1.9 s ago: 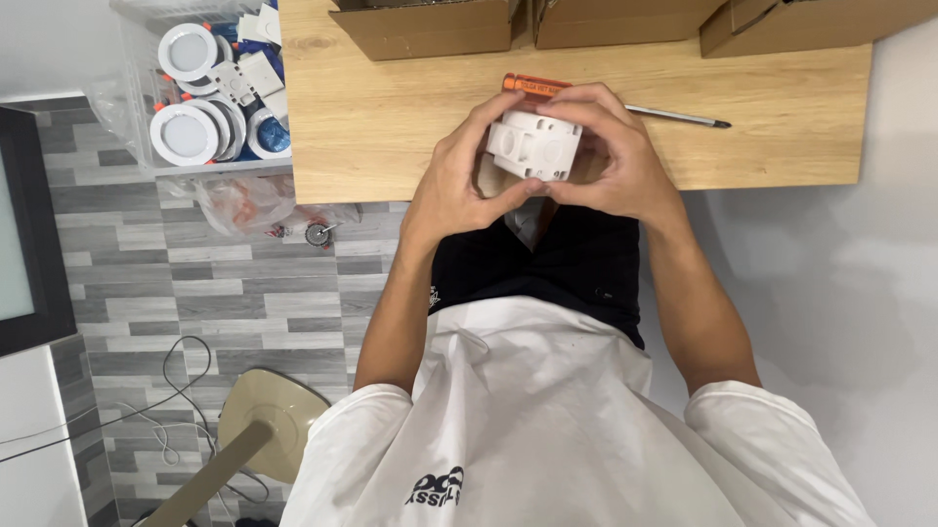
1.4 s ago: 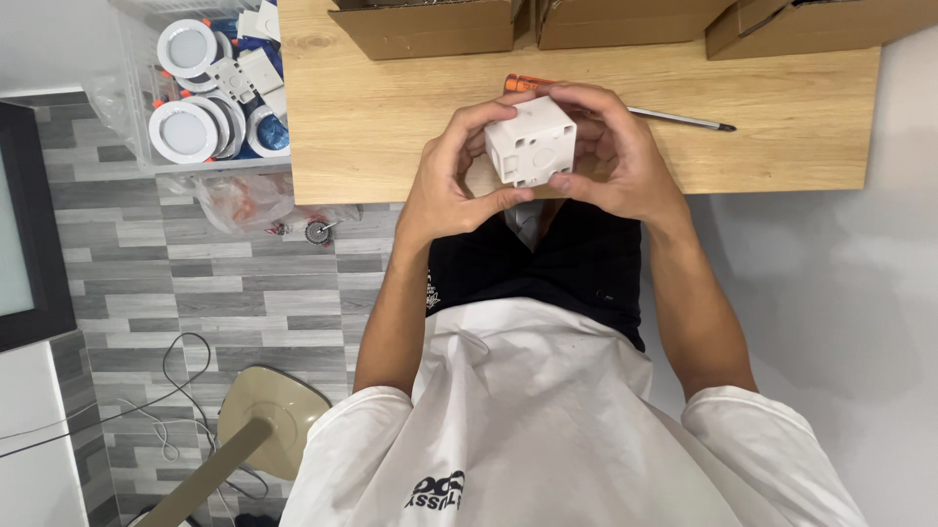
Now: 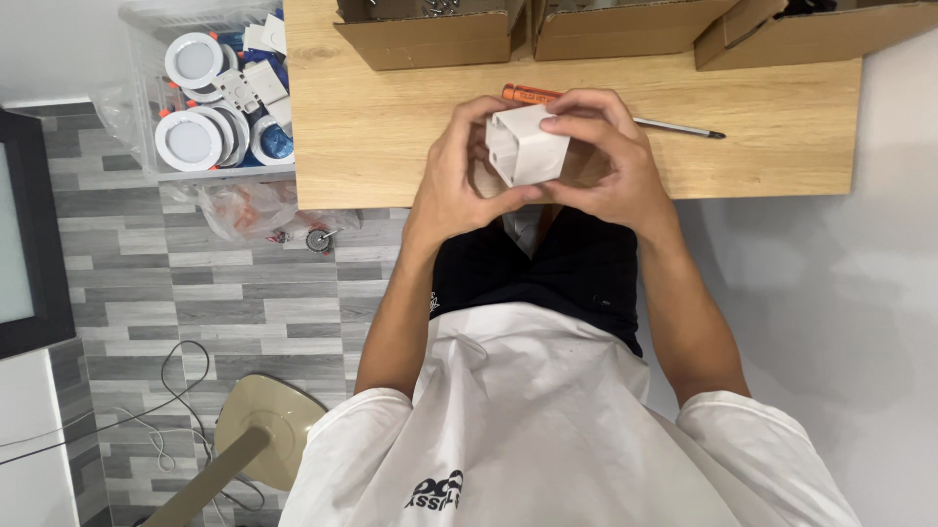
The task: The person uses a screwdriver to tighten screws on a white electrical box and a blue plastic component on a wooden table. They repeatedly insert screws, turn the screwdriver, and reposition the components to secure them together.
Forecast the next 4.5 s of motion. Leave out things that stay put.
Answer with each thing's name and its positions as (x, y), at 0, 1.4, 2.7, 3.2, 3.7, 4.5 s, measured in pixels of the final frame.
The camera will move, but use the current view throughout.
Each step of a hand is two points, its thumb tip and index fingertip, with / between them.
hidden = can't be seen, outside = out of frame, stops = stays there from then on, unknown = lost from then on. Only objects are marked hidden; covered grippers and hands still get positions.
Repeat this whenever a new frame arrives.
left hand: (541, 193)/(505, 107) (531, 186)/(521, 126) (506, 172)/(503, 135) (427, 185)/(418, 158) (247, 93)/(224, 83) (296, 124)/(250, 108)
right hand: (532, 183)/(544, 125) (538, 182)/(546, 98) outside (514, 187)/(515, 174) (509, 165)/(511, 169) (504, 159)/(503, 163)

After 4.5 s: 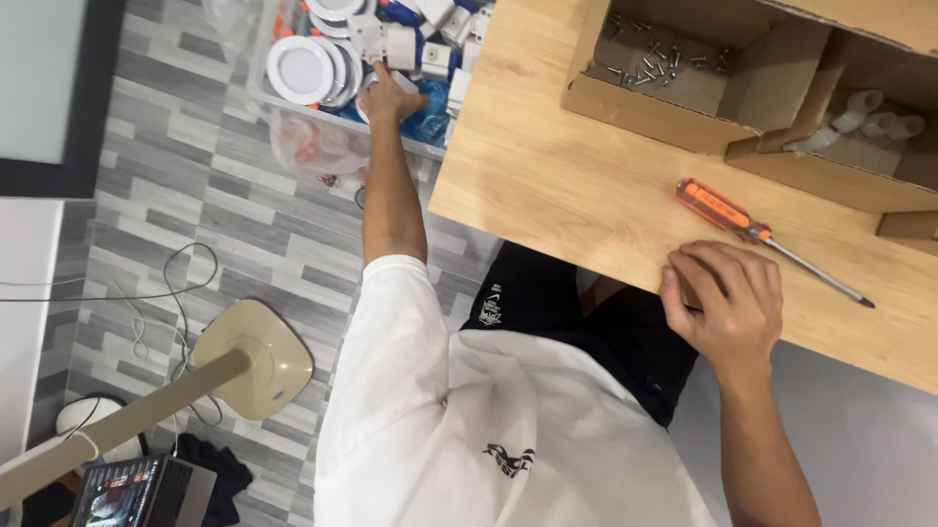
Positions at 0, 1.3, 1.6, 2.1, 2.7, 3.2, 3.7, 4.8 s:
white socket box with blue lid: hidden (694, 325) (700, 343) (699, 326) (701, 320) (720, 315) (735, 325) (736, 305)
left hand: (421, 103)/(381, 69) (677, 316)/(724, 267) (683, 338)/(727, 300) (682, 305)/(713, 296) (685, 311)/(721, 285) (696, 309)/(692, 294) (708, 312)/(679, 294) outside/(911, 224)
right hand: (677, 261)/(675, 265) (699, 316)/(744, 271) (689, 317)/(728, 269) (681, 310)/(720, 264) (681, 305)/(723, 264) (684, 303)/(732, 263) (691, 310)/(740, 270) (694, 308)/(738, 274)

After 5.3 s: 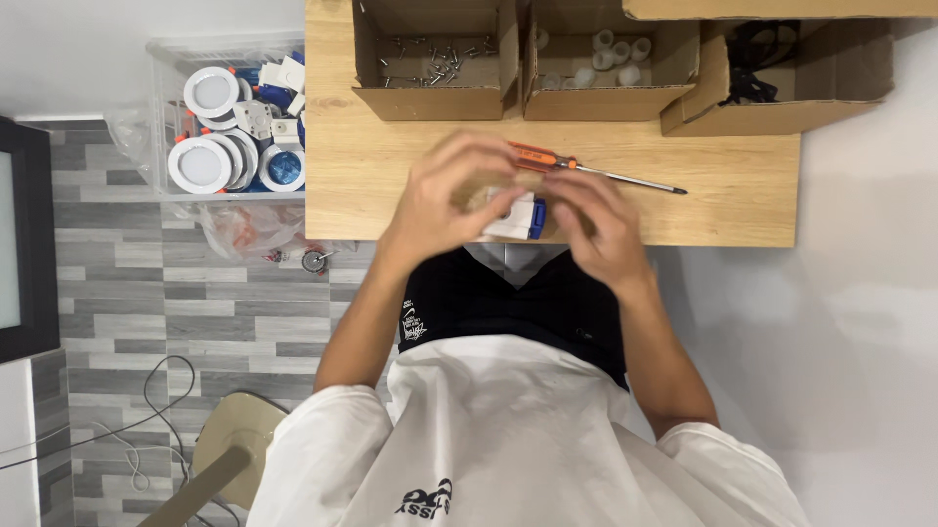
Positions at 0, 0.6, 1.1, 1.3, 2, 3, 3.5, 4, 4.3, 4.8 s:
orange-handled screwdriver: (589, 170) (600, 174) (724, 224) (704, 241) (667, 248) (649, 258) stops
left hand: (525, 189)/(521, 174) (539, 246)/(536, 212) (529, 240)/(522, 213) (528, 238)/(522, 209) (532, 236)/(525, 198) stops
right hand: (551, 208)/(542, 181) (557, 171)/(558, 137) (807, 223)/(812, 210) (776, 235)/(803, 224) (734, 241)/(755, 237) (690, 281)/(705, 252) (691, 272)/(713, 246) (697, 263)/(708, 247) (702, 243)/(694, 239) (691, 266)/(703, 242)

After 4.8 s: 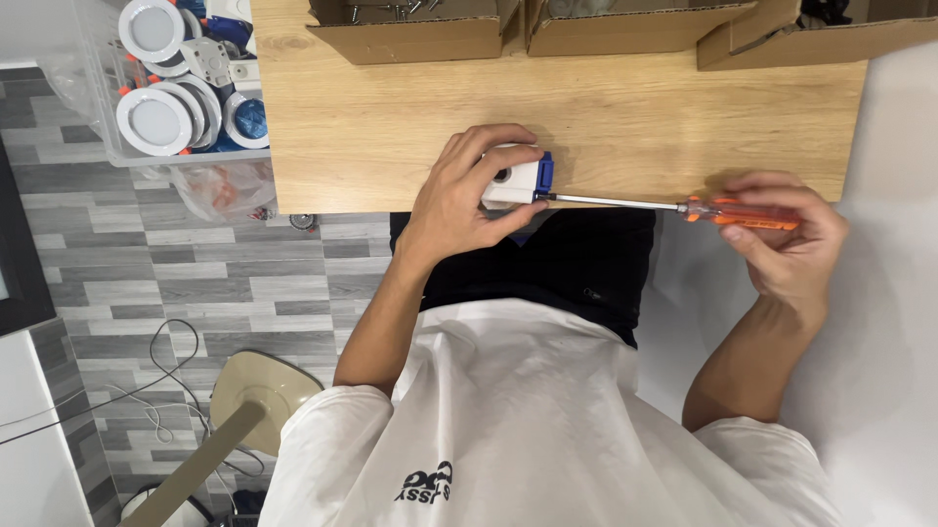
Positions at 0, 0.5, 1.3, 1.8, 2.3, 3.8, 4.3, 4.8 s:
orange-handled screwdriver: (676, 206) (677, 212) (671, 212) (677, 210) (678, 217) (676, 212) (680, 211) (701, 221)
left hand: (546, 201)/(537, 154) (546, 201)/(537, 154) (546, 203)/(538, 152) (547, 202)/(546, 155) (539, 197)/(545, 155) (534, 194)/(544, 153) (530, 198)/(542, 156) (556, 200)/(552, 198)
right hand: (729, 228)/(745, 199) (727, 232)/(751, 216) (746, 207)/(732, 198) (723, 234)/(755, 212) (734, 232)/(752, 214) (754, 214)/(746, 197) (745, 225)/(760, 213) (778, 243)/(790, 233)

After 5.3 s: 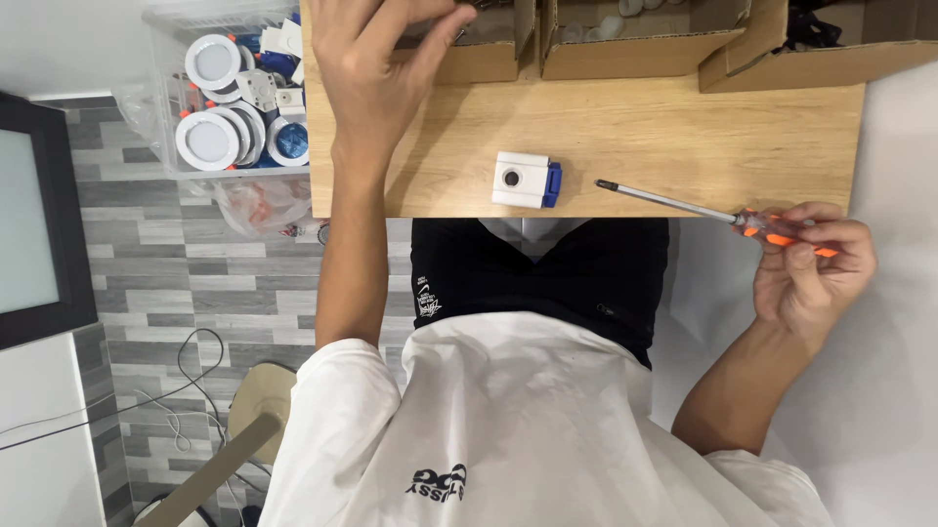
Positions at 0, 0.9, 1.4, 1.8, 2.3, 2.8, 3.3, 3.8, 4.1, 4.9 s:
orange-handled screwdriver: (721, 215) (709, 210) (688, 212) (682, 215) (671, 219) stops
left hand: (476, 12)/(447, 18) (553, 194)/(544, 163) (560, 209)/(547, 171) (562, 214)/(547, 174) (562, 206)/(547, 174) stops
right hand: (803, 248)/(809, 238) (805, 221)/(811, 215) (777, 220)/(781, 215) (771, 218)/(775, 212) (742, 222)/(740, 219) (737, 227)/(730, 206) (721, 239)/(739, 215) (722, 233)/(747, 212) (751, 202)/(729, 201) (724, 238)/(745, 216)

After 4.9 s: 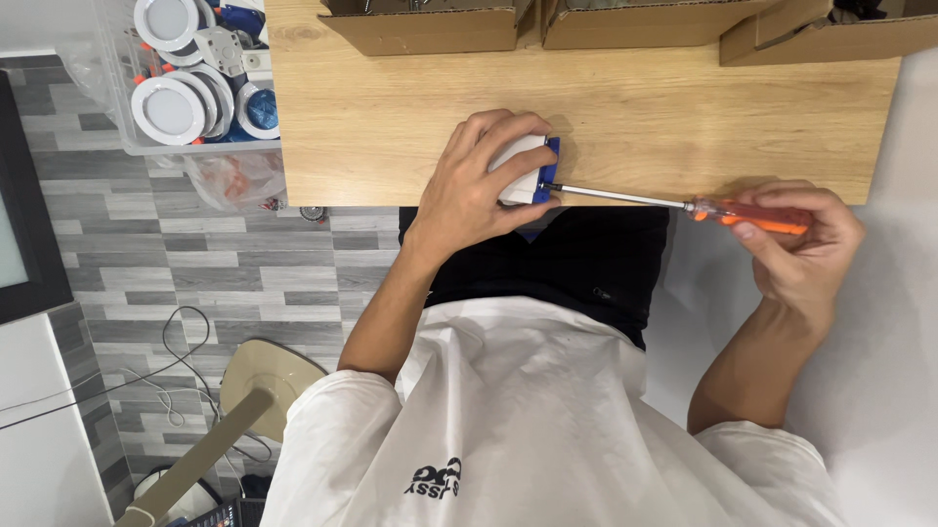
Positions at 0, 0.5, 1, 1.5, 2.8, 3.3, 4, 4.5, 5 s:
white socket box with blue lid: (523, 168) (523, 168) (525, 170) (525, 170) (528, 170) (524, 175) (524, 171) (522, 146) (522, 148)
orange-handled screwdriver: (682, 205) (684, 207) (684, 208) (680, 208) (692, 208) (713, 203) (725, 182) (726, 176) (702, 194)
left hand: (565, 192)/(548, 158) (548, 195)/(551, 161) (542, 188)/(550, 162) (540, 185)/(549, 161) (542, 185)/(549, 161) (546, 169)/(538, 164) (539, 164)/(505, 114) (558, 186)/(532, 121) (552, 176)/(526, 149)
right hand: (738, 224)/(763, 201) (737, 228)/(758, 215) (747, 211)/(752, 204) (752, 204)/(748, 200) (752, 224)/(761, 213) (787, 229)/(798, 221) (782, 219)/(798, 214) (831, 204)/(818, 193) (806, 211)/(798, 202)

